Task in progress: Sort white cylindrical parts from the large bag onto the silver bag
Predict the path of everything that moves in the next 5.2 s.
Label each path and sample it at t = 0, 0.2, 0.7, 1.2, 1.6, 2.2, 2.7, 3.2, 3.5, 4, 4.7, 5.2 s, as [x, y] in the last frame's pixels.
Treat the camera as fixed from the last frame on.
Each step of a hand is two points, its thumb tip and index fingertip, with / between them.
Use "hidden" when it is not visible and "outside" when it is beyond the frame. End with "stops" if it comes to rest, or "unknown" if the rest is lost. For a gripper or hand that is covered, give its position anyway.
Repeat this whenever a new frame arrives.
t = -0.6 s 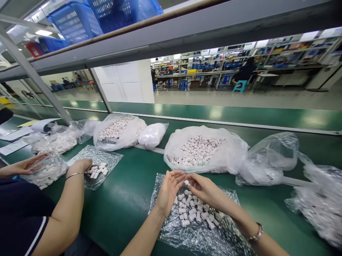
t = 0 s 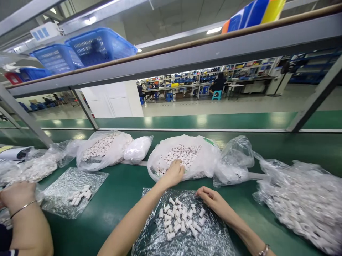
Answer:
handful of white cylindrical parts: hidden hidden [179, 151] [174, 157] [169, 164] [147, 200] [147, 200] [141, 196] [143, 196] [149, 202] [142, 195] [147, 199]
white cylindrical part: hidden hidden hidden hidden hidden hidden [149, 193] [157, 194] hidden hidden hidden hidden
white cylindrical part: hidden hidden hidden hidden hidden hidden hidden hidden hidden [149, 197] [154, 190] hidden
left hand: [184, 165]/[184, 162] [189, 159]/[182, 150] [185, 151]/[181, 148] unknown
right hand: [197, 188]/[198, 196] [198, 187]/[198, 195] [197, 187]/[197, 195] [196, 188]/[196, 195] [195, 187]/[194, 195] [150, 187]/[151, 189] [150, 190]/[151, 191] [159, 192]/[160, 194] [159, 191]/[161, 194] [151, 195]/[154, 196] [155, 191]/[158, 194] [153, 191]/[155, 193]

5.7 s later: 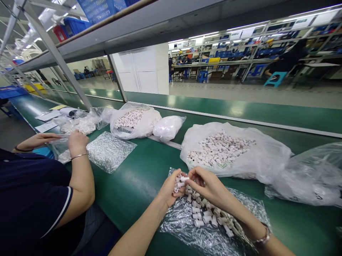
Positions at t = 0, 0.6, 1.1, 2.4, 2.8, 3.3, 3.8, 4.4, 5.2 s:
handful of white cylindrical parts: [179, 183] [176, 180] [179, 186] [171, 177] [179, 184] [169, 177] [179, 189] [178, 187] [176, 184]
white cylindrical part: hidden hidden [183, 184] [189, 180] hidden hidden hidden hidden hidden
left hand: [181, 169]/[184, 176] [178, 166]/[182, 173] [184, 169]/[186, 178] [173, 164]/[177, 171] [184, 169]/[187, 180] [172, 163]/[177, 169] [183, 168]/[187, 180] unknown
right hand: [188, 179]/[190, 181] [189, 178]/[191, 182] [186, 185]/[188, 188] [191, 178]/[189, 179] [188, 177]/[188, 179] [188, 177]/[189, 178] [185, 179]/[185, 181] [185, 178]/[183, 178] [178, 190]/[177, 188]

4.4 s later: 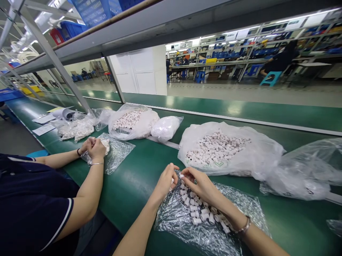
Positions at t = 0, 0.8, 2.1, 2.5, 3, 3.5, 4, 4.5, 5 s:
white cylindrical part: hidden hidden [161, 172] [172, 177] [180, 183] hidden hidden hidden hidden
handful of white cylindrical parts: hidden hidden hidden hidden hidden hidden [199, 146] [182, 167] [190, 188]
right hand: [183, 176]/[181, 177] [176, 188]/[175, 187] [181, 188]/[179, 182] [179, 183]/[175, 175] [181, 184]/[179, 182] [200, 159]/[201, 156] [196, 147]/[198, 143] [184, 168]/[184, 166] [190, 189]/[190, 189]

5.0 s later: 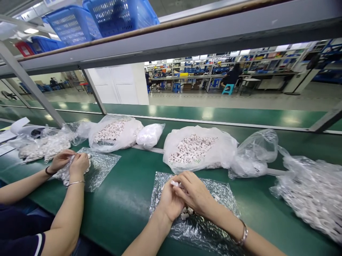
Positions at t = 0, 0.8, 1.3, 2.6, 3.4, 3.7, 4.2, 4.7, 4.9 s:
handful of white cylindrical parts: [175, 184] [193, 203] [195, 204] [184, 198] [187, 198] [179, 194] [184, 189] hidden hidden
left hand: [180, 177]/[180, 178] [194, 186]/[200, 194] [195, 187]/[202, 195] [182, 182]/[186, 181] [185, 181]/[195, 181] [177, 178]/[185, 175] [178, 177]/[188, 174] [185, 181]/[195, 179] [179, 178]/[189, 176]
right hand: [175, 185]/[175, 185] [201, 194]/[201, 194] [201, 202]/[203, 204] [195, 204]/[194, 200] [196, 199]/[192, 194] [197, 198]/[197, 195] [199, 196]/[197, 195] [198, 163]/[196, 164] [190, 156]/[190, 156]

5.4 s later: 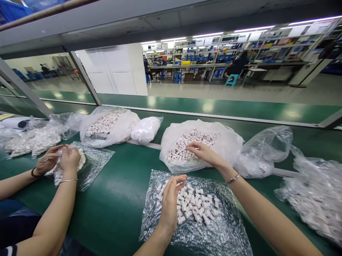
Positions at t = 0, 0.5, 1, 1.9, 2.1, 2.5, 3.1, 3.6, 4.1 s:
few white cylindrical parts: [196, 149] [201, 146] [195, 148] [199, 172] [193, 192] hidden hidden hidden hidden
left hand: [174, 179]/[187, 180] [173, 178]/[186, 181] [172, 178]/[184, 182] [170, 177]/[180, 181] [171, 178]/[181, 183] [170, 177]/[181, 182] [172, 177]/[182, 186] stops
right hand: [188, 148]/[187, 149] [195, 139]/[191, 145] [190, 142]/[190, 149] [188, 173]/[190, 178] [192, 195]/[192, 195] [182, 159]/[183, 160] [186, 147]/[183, 152] [178, 157]/[184, 159] [187, 145]/[189, 150]

